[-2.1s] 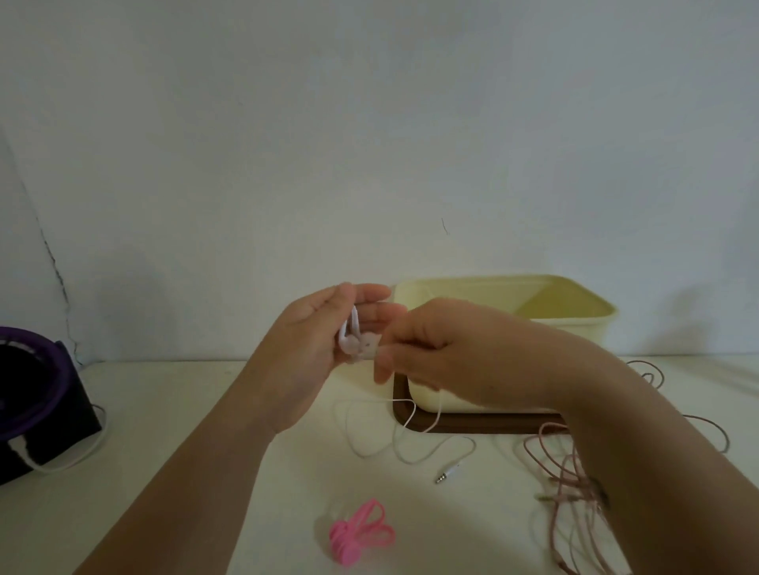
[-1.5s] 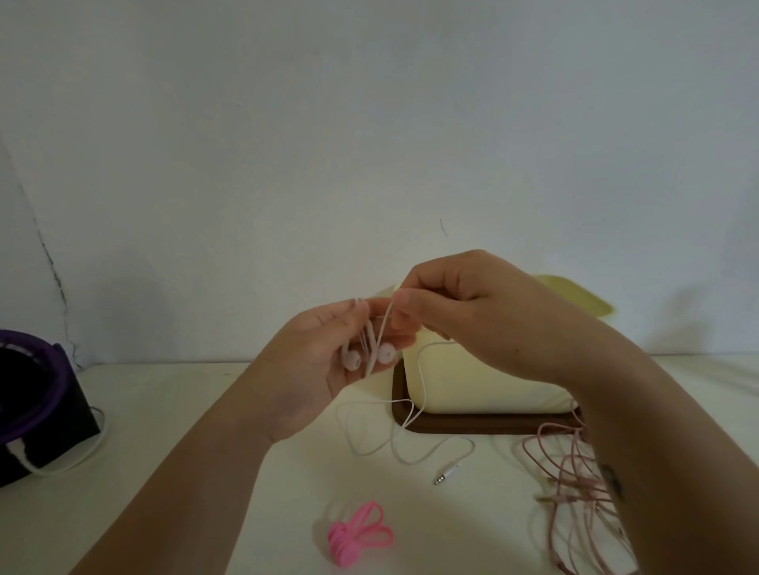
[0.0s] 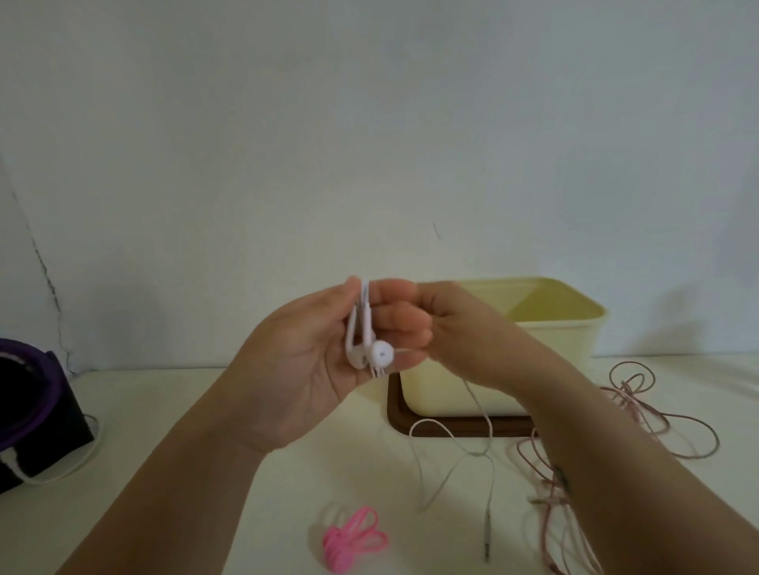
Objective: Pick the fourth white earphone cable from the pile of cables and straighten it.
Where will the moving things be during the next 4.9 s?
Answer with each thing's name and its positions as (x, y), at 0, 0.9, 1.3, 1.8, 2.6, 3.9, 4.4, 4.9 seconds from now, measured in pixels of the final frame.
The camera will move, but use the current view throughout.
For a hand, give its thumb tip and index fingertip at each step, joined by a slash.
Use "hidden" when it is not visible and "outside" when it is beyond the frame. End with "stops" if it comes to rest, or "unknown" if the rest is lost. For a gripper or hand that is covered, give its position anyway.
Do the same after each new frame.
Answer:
white earphone cable: (366, 336) (372, 357) (368, 338) (323, 323) (323, 314) (343, 344) (340, 357) (352, 362)
left hand: (361, 275)/(420, 301) (373, 306)/(422, 346) (363, 279)/(419, 315) (314, 281)/(356, 284) (302, 250)/(349, 260) (340, 281)/(354, 322) (351, 300)/(346, 349) (372, 316)/(347, 363)
right hand: (378, 305)/(390, 343) (386, 290)/(394, 334) (366, 297)/(386, 331) (357, 361)/(354, 390) (391, 305)/(385, 341) (365, 310)/(359, 349) (373, 320)/(356, 301) (370, 356)/(352, 352)

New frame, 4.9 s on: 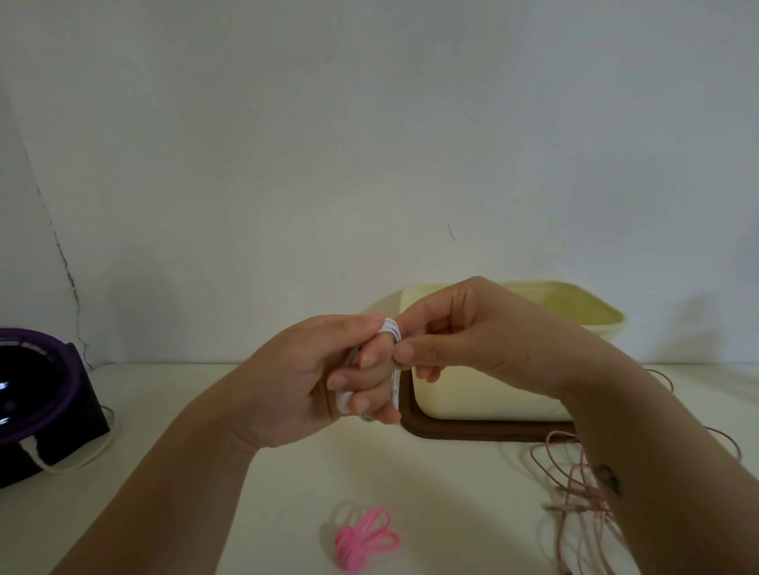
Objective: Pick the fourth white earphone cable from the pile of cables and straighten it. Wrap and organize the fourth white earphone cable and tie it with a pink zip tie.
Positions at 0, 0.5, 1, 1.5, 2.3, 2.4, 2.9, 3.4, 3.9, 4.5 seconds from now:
white earphone cable: (372, 362) (387, 337) (395, 344) (389, 345) (396, 369) (394, 367) (386, 339) (338, 388) (324, 484) (334, 507)
pink silicone cable tie: (374, 543) (374, 543) (374, 543) (374, 543) (374, 543) (374, 543) (374, 543) (374, 543) (359, 549) (357, 547)
left hand: (394, 316)/(369, 363) (381, 297)/(396, 331) (386, 301)/(425, 319) (397, 312)/(424, 338) (409, 342)/(388, 285) (412, 334)/(408, 288) (393, 338)/(391, 347) (339, 388)/(331, 418) (324, 484)/(347, 505) (334, 513)/(355, 533)
right hand: (390, 356)/(371, 352) (398, 318)/(400, 331) (393, 316)/(399, 333) (388, 310)/(397, 328) (396, 357)/(389, 343) (397, 353)/(390, 342) (398, 324)/(392, 322) (341, 372)/(333, 369) outside/(362, 545) (345, 564)/(358, 543)

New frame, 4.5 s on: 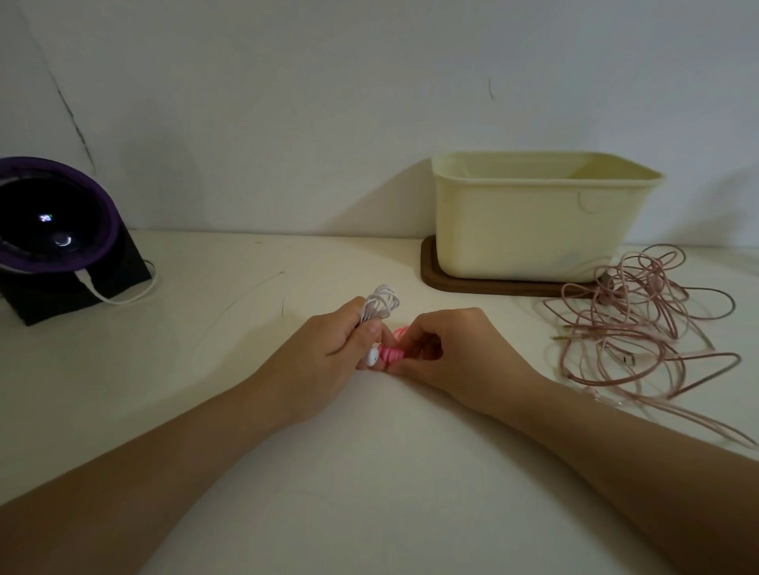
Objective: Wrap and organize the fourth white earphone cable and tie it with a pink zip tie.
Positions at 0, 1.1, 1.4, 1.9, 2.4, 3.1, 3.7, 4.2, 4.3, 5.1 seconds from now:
white earphone cable: (377, 315) (392, 330) (388, 326) (441, 256) (464, 266) (465, 270) (438, 252) (488, 294) (482, 296) (484, 268)
pink silicone cable tie: (393, 353) (407, 359) (422, 332) (470, 268) (483, 275) (482, 286) (505, 286) (516, 278) (498, 284) (504, 276)
left hand: (381, 315)/(393, 340) (393, 334)/(380, 361) (395, 328)/(391, 356) (448, 250)/(477, 271) (468, 269)/(492, 285) (468, 268)/(494, 281) (439, 251)/(464, 269) (525, 286)/(507, 307) (508, 295)/(503, 315) (509, 255)/(519, 276)
right hand: (384, 361)/(393, 351) (390, 366)/(427, 362) (419, 341)/(431, 334) (462, 279)/(471, 268) (480, 288)/(480, 278) (481, 288)/(484, 287) (495, 254)/(521, 269) (460, 239)/(477, 247) (453, 244)/(467, 250) (465, 240)/(500, 245)

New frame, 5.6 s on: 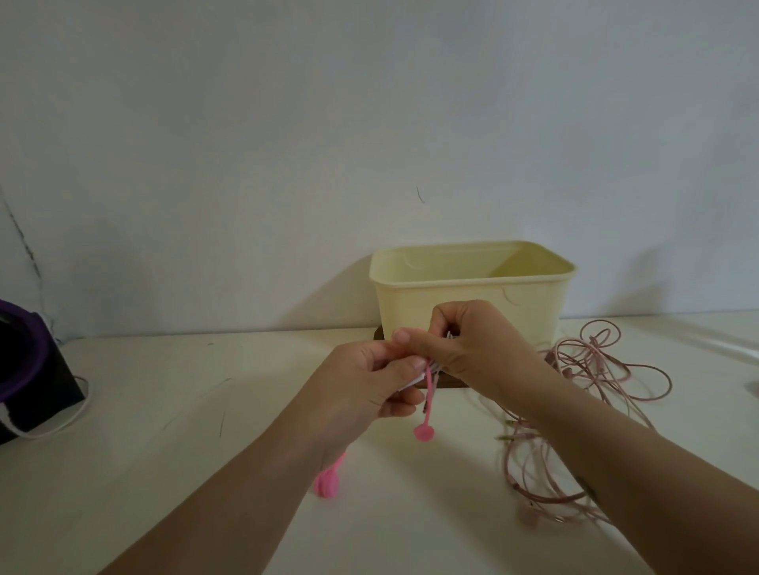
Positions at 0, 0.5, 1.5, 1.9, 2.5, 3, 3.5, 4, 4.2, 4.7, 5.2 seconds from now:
white earphone cable: (423, 371) (407, 369) (403, 371) (404, 360) (401, 345) (441, 403) (401, 385) (363, 342) (353, 322) (366, 331) (371, 312)
pink silicone cable tie: (429, 384) (418, 367) (408, 376) (391, 377) (395, 363) (431, 380) (412, 349) (360, 328) (358, 316) (370, 314) (370, 317)
left hand: (425, 359)/(441, 362) (407, 345)/(420, 353) (406, 347)/(428, 348) (403, 345)/(418, 342) (404, 332)/(408, 343) (443, 383)/(444, 393) (411, 369)/(410, 373) (370, 311)/(388, 316) (353, 290)/(357, 289) (369, 296)/(377, 290) (362, 295)/(364, 282)
right hand: (388, 333)/(433, 350) (410, 352)/(418, 354) (402, 353)/(412, 353) (397, 358)/(398, 345) (394, 368)/(401, 339) (436, 392)/(423, 392) (396, 345)/(379, 341) (385, 340)/(380, 346) (380, 338)/(373, 327) (372, 330)/(366, 323) (365, 339)/(367, 329)

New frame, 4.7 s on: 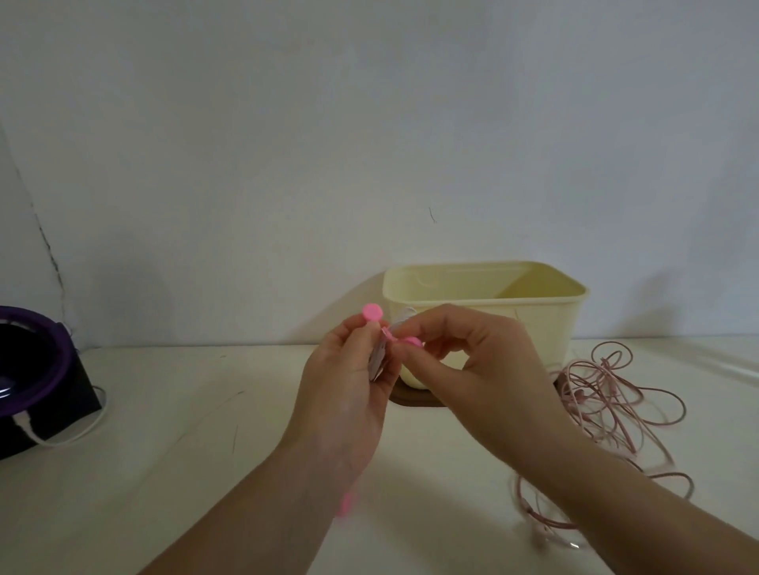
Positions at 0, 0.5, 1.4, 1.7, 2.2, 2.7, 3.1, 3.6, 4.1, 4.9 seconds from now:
white earphone cable: (382, 350) (387, 331) (401, 342) (386, 346) (406, 355) (424, 349) (425, 376) (436, 377) (418, 362) (407, 366)
pink silicone cable tie: (388, 333) (387, 336) (393, 331) (388, 339) (415, 349) (429, 344) (439, 385) (449, 398) (420, 385) (416, 373)
left hand: (386, 315)/(394, 309) (380, 314)/(381, 301) (393, 314)/(406, 306) (393, 320)/(402, 318) (423, 343)/(435, 345) (436, 346)/(455, 344) (452, 358)/(458, 389) (455, 370)/(450, 388) (426, 366)/(416, 376) (437, 364)/(415, 362)
right hand: (390, 349)/(385, 343) (383, 358)/(385, 348) (408, 346)/(391, 335) (406, 360)/(396, 350) (419, 354)/(412, 348) (429, 347)/(442, 360) (445, 361)/(434, 330) (446, 385)/(445, 356) (449, 352)/(428, 314) (435, 328)/(430, 320)

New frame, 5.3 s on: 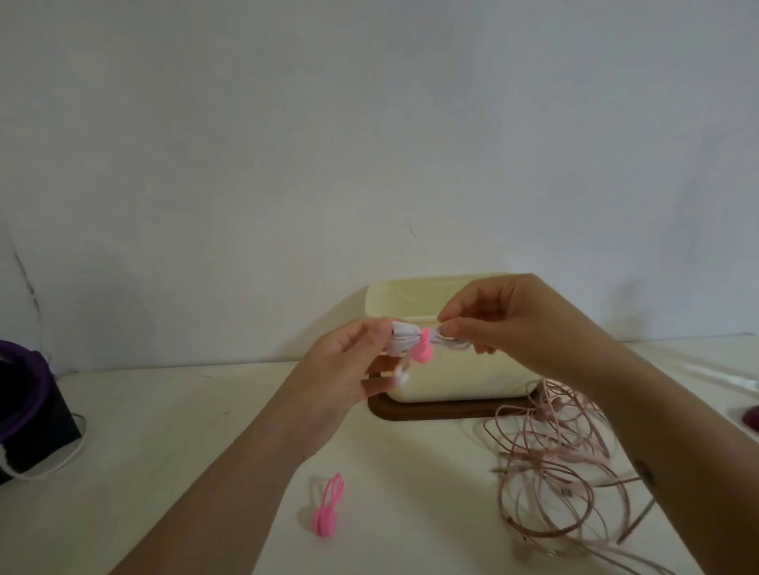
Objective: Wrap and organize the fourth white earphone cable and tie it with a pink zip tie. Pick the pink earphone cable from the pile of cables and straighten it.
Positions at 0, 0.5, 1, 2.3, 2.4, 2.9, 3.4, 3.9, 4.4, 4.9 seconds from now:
white earphone cable: (416, 340) (452, 311) hidden hidden hidden hidden hidden hidden hidden hidden
pink silicone cable tie: (423, 347) (456, 312) hidden hidden hidden hidden hidden hidden hidden hidden
tangled pink earphone cables: (555, 462) (555, 462) (564, 479) (568, 416) (558, 404) (509, 355) (543, 323) (556, 303) (543, 342) (553, 370)
left hand: (393, 325)/(416, 333) (419, 352)/(414, 295) (515, 423)/(525, 418) (577, 303)/(571, 297) (571, 261)/(577, 282) (490, 100)/(517, 123) (439, 84)/(456, 119) (329, 125)/(362, 136) (305, 145)/(322, 150) (314, 190)/(315, 228)
right hand: (440, 330)/(441, 329) (472, 296)/(467, 299) (542, 407)/(543, 416) (528, 184)/(525, 199) (541, 141)/(534, 160) (592, 237)/(567, 248) (556, 176)/(549, 192) (628, 125)/(612, 117) (610, 201)/(595, 219) (641, 243)/(618, 251)

